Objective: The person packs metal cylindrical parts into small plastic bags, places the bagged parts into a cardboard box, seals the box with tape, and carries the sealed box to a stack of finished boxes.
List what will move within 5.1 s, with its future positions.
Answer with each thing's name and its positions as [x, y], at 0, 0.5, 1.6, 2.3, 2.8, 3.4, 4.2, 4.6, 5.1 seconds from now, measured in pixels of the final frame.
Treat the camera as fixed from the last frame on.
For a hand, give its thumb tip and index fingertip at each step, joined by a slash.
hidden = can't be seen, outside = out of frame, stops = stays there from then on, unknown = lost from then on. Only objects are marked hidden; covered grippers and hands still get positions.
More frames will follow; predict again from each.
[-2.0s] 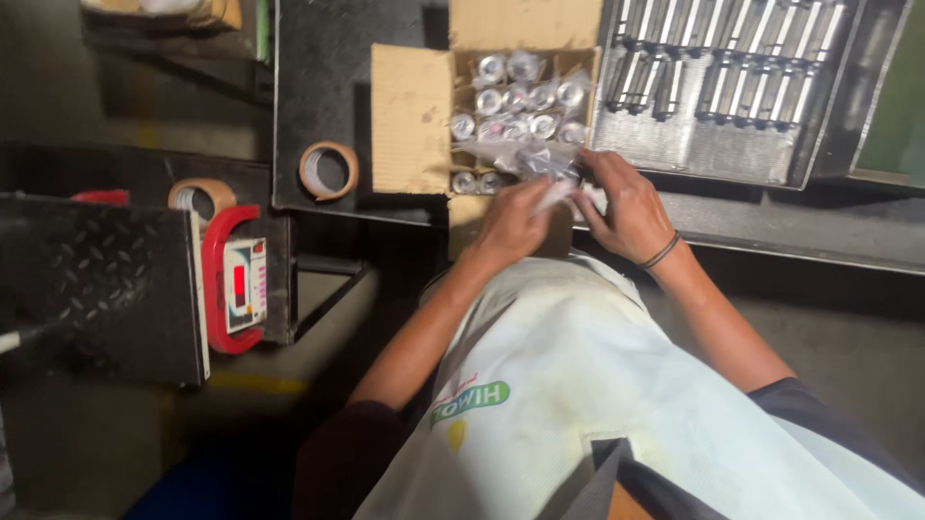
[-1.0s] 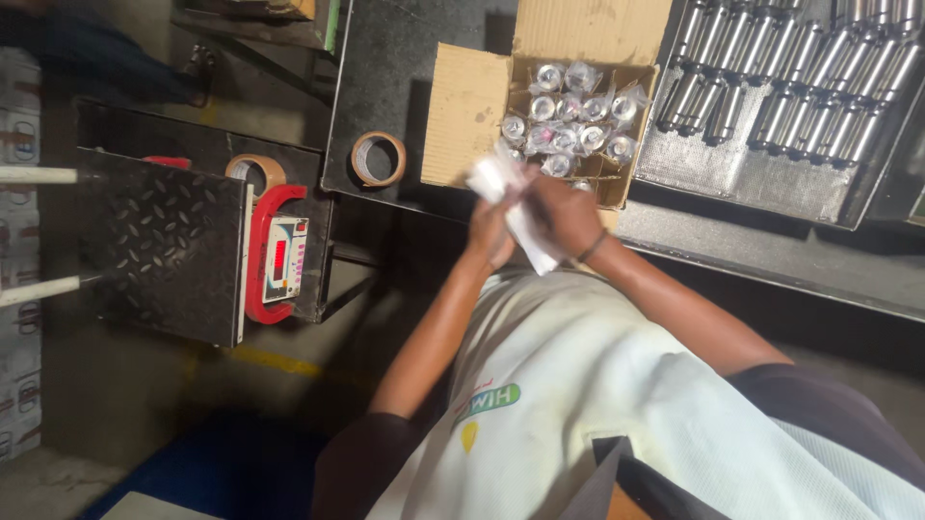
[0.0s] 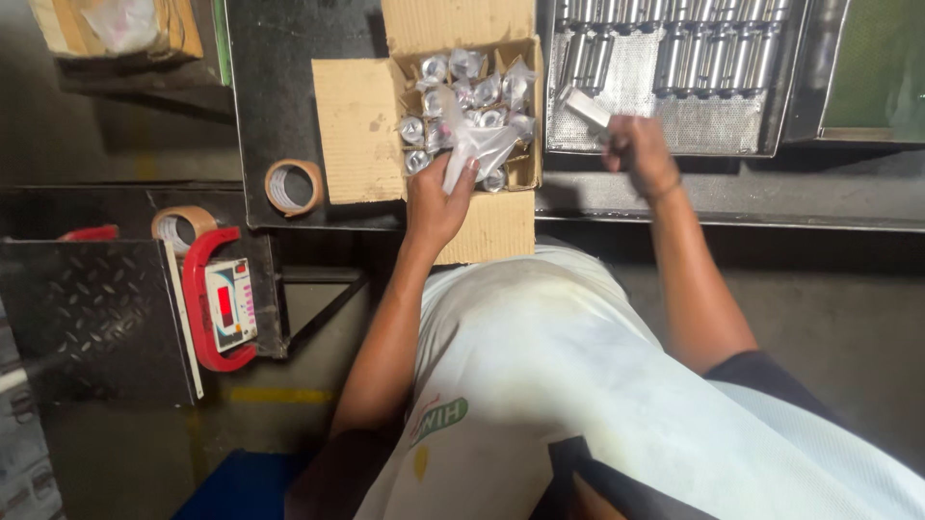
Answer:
bundle of small plastic bags: [455, 162] [421, 201] [481, 194] [462, 162] [421, 223] [419, 232] [422, 230] [443, 195] [456, 182]
metal cylindrical part: [593, 116] [474, 168] hidden hidden hidden hidden hidden hidden hidden
metal cylindrical part: [596, 62] [596, 62] [596, 62] [537, 169] [448, 153] [441, 164] [448, 157] hidden hidden
small clear plastic bag: [483, 142] [472, 174] hidden hidden hidden hidden hidden hidden hidden
small clear plastic bag: hidden hidden [505, 204] [475, 147] [440, 149] [439, 161] [446, 153] hidden hidden
left hand: [473, 161]/[467, 161] [430, 161]/[444, 168] [509, 178]/[504, 165] [485, 163]/[483, 163] [415, 178]/[426, 187] [417, 198]/[422, 196] [428, 207]/[433, 194] [464, 165]/[464, 159] [474, 180]/[469, 188]
right hand: [628, 102]/[607, 135] [493, 184]/[486, 162] [517, 201]/[505, 159] [548, 171]/[558, 191] [462, 172]/[461, 148] [458, 152]/[444, 134] [449, 166]/[461, 144] [508, 168]/[517, 168] [649, 85]/[677, 72]

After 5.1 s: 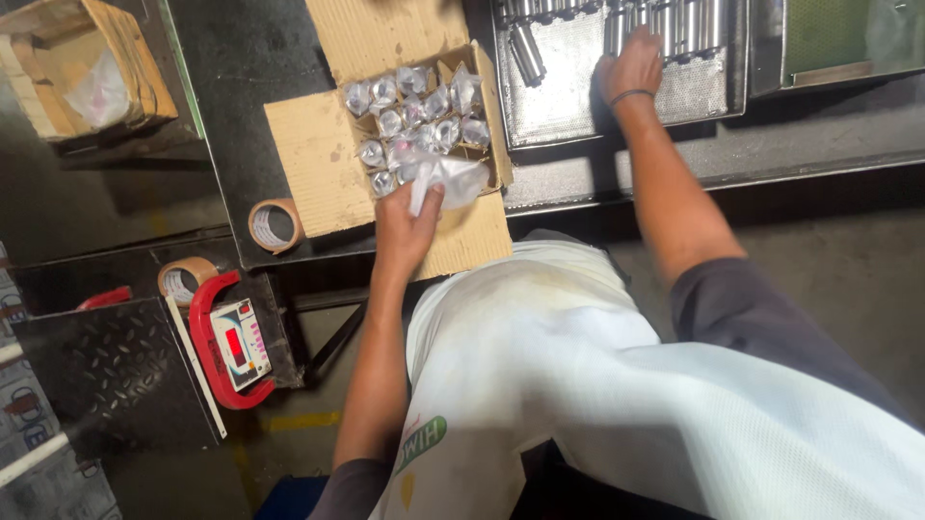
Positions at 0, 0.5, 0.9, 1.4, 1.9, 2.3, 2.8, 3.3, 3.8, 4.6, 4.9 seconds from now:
bundle of small plastic bags: [421, 191] [441, 192] [441, 190] [443, 181] [427, 216] [383, 250] [396, 248] [408, 200] [405, 189] [408, 225] [398, 256]
metal cylindrical part: [616, 32] [577, 83] [577, 84] [547, 141] [445, 186] [382, 113] [383, 103] hidden hidden hidden hidden
metal cylindrical part: [528, 53] [528, 53] [528, 53] [528, 53] [528, 53] [528, 53] [528, 53] [528, 53] [530, 50] [474, 235] [493, 173]
small clear plastic bag: [454, 179] [446, 160] [441, 164] [450, 157] [450, 193] [378, 112] [382, 93] hidden hidden hidden hidden
small clear plastic bag: hidden hidden hidden hidden hidden hidden hidden [455, 181] [438, 176] [470, 228] [492, 158]
left hand: [436, 186]/[435, 195] [456, 188]/[443, 192] [454, 191]/[445, 193] [457, 181]/[449, 183] [433, 185]/[439, 181] [368, 214]/[378, 222] [395, 222]/[401, 209] [425, 172]/[431, 177] [426, 185]/[418, 191] [420, 197]/[432, 205] [396, 217]/[404, 231]
right hand: [606, 58]/[632, 40] [587, 91]/[603, 72] [600, 83]/[604, 52] [574, 138]/[551, 144] [468, 174]/[461, 159] [385, 129]/[376, 102] [390, 98]/[390, 85] [455, 164]/[464, 158] [522, 77]/[550, 50] [469, 218]/[458, 220] [506, 177]/[520, 151]

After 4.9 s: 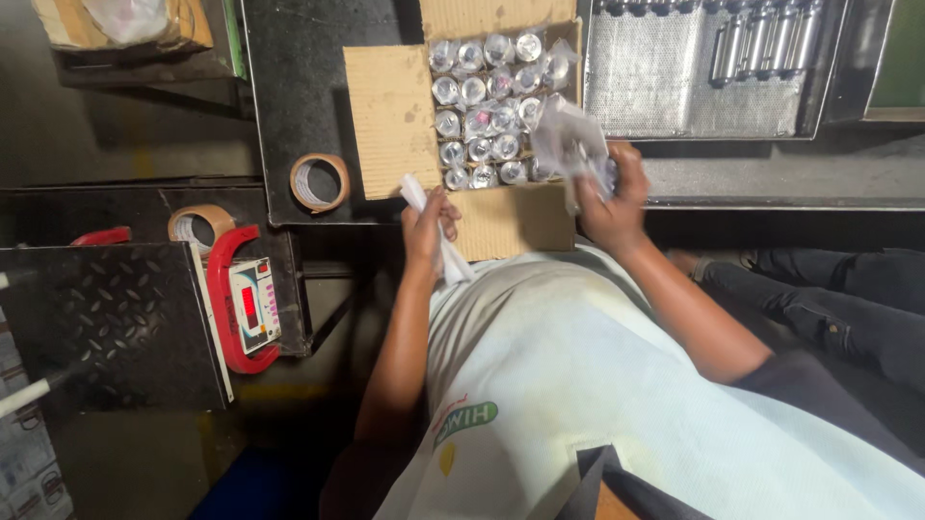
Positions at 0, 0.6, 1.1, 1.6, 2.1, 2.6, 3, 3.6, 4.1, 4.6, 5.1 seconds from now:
bundle of small plastic bags: [435, 231] [477, 199] [529, 188] [516, 159] [519, 185] [538, 123] [531, 145] [479, 185] [508, 132] [495, 151] [537, 186]
metal cylindrical part: [726, 52] [726, 52] [726, 52] [685, 57] [569, 198] [609, 176] [558, 143] [554, 138] hidden hidden hidden
metal cylindrical part: [752, 48] [752, 48] [752, 48] [752, 48] [752, 48] [752, 48] [752, 48] [752, 48] [752, 48] [740, 39] [566, 146]
small clear plastic bag: hidden hidden [568, 174] [551, 145] [552, 202] [598, 166] [550, 142] [549, 132] hidden hidden hidden
small clear plastic bag: hidden hidden hidden hidden hidden hidden hidden hidden [532, 164] [525, 157] [511, 138]
left hand: [440, 190]/[445, 205] [472, 170]/[466, 151] [558, 166]/[551, 161] [537, 151]/[528, 146] [544, 160]/[552, 162] [560, 117]/[564, 121] [543, 160]/[531, 122] [495, 161]/[501, 152] [526, 144]/[516, 156] [512, 149]/[499, 165] [524, 190]/[538, 169]
right hand: [582, 163]/[599, 139] [517, 161]/[530, 152] [583, 189]/[568, 143] [681, 58]/[675, 87] [577, 167]/[553, 168] [623, 152]/[590, 156] [561, 159]/[557, 148] [544, 164]/[538, 147] [569, 160]/[581, 143] [712, 51]/[737, 56] [581, 157]/[567, 177]

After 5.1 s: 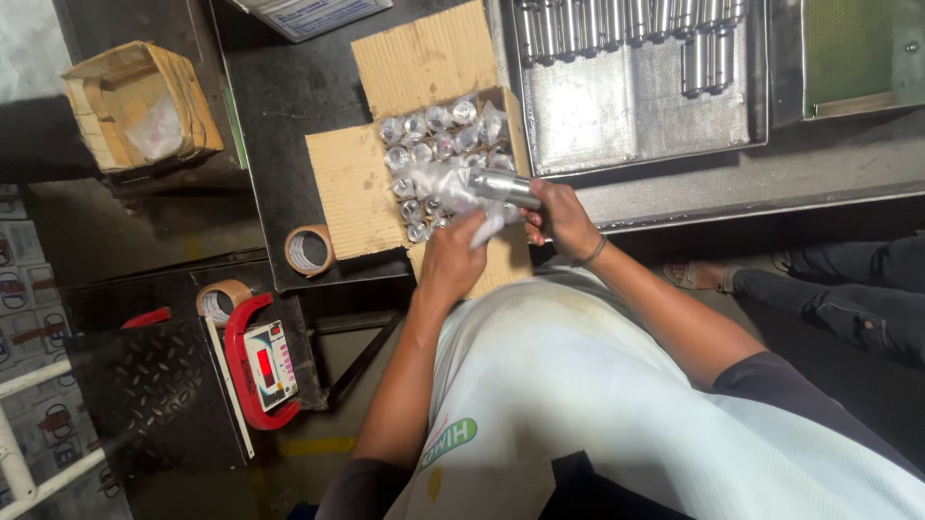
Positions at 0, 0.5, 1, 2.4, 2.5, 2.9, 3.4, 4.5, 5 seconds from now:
cardboard box with dividers: [448, 166] [448, 166] [448, 166] [448, 166] [448, 166] [448, 166] [448, 166] [466, 162] [433, 243]
bundle of small plastic bags: [488, 227] [427, 264] [439, 262] [466, 214] [467, 208] [503, 221] [435, 261] [438, 238] [410, 259]
metal cylindrical part: [503, 188] [494, 222] [500, 173] hidden hidden hidden hidden hidden hidden
metal cylindrical part: [694, 66] [694, 66] [694, 66] [686, 63] [658, 88] [501, 202] [498, 114] hidden hidden
small clear plastic bag: [457, 188] [486, 216] [500, 164] hidden hidden hidden hidden hidden hidden
small clear plastic bag: hidden hidden hidden [478, 202] [480, 197] [470, 203] [494, 98] hidden hidden
left hand: [478, 232]/[487, 211] [429, 225]/[439, 240] [442, 225]/[446, 228] [481, 215]/[472, 217] [481, 207]/[473, 208] [490, 212]/[500, 203] [435, 227]/[442, 240] [449, 230]/[451, 243] [402, 246]/[317, 215]
right hand: [527, 194]/[523, 213] [515, 234]/[515, 208] [485, 176]/[503, 172] [662, 82]/[687, 84] [642, 68]/[654, 101] [513, 199]/[500, 183] [501, 114]/[508, 96] [583, 202]/[580, 220] [488, 175]/[491, 129]

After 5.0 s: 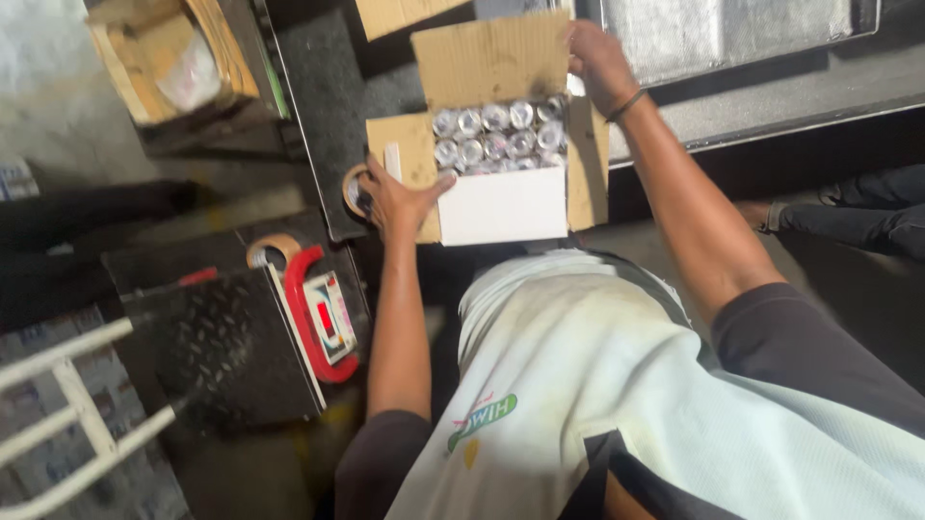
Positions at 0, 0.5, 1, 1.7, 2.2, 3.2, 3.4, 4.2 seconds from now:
cardboard box with dividers: [500, 166] [503, 169] [503, 170] [517, 165] [514, 163] [511, 171] [509, 163] [529, 153]
brown packing tape roll: [357, 191] [357, 191] [357, 191] [512, 156] [505, 155] [476, 113] [471, 162] [447, 263]
bundle of small plastic bags: [464, 195] [436, 220] [467, 239] [543, 203] hidden hidden hidden [429, 308]
left hand: [456, 181]/[366, 152] [483, 184]/[486, 142] [510, 189]/[506, 163] [542, 192]/[531, 185] [529, 185]/[518, 157] [526, 249]/[508, 246] [524, 222]/[506, 227] [442, 299]/[447, 299]
right hand: [551, 93]/[550, 43] [555, 163]/[580, 118] [524, 172]/[518, 134] [541, 173]/[538, 143] [529, 163]/[517, 142] [446, 122]/[477, 112] [458, 180]/[463, 167] [440, 273]/[443, 257]

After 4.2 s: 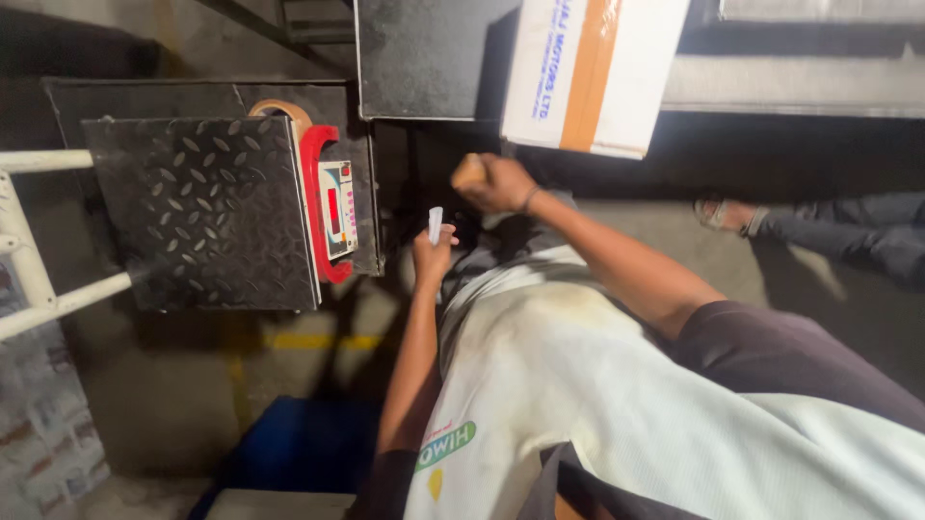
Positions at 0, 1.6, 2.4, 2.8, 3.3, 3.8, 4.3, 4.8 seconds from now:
cardboard box with dividers: [593, 69] [593, 69] [358, 189] [632, 335] [783, 467] outside outside outside
brown packing tape roll: [473, 175] [405, 88] [405, 88] hidden hidden hidden hidden hidden
bundle of small plastic bags: [435, 225] hidden hidden [739, 381] outside outside outside outside
left hand: [452, 218]/[455, 220] [300, 306]/[272, 307] [410, 286]/[415, 273] [723, 389]/[705, 369] outside/[902, 518] outside outside outside
right hand: [461, 186]/[465, 170] [226, 73]/[245, 81] [233, 223]/[249, 234] [643, 467]/[648, 456] outside outside outside outside

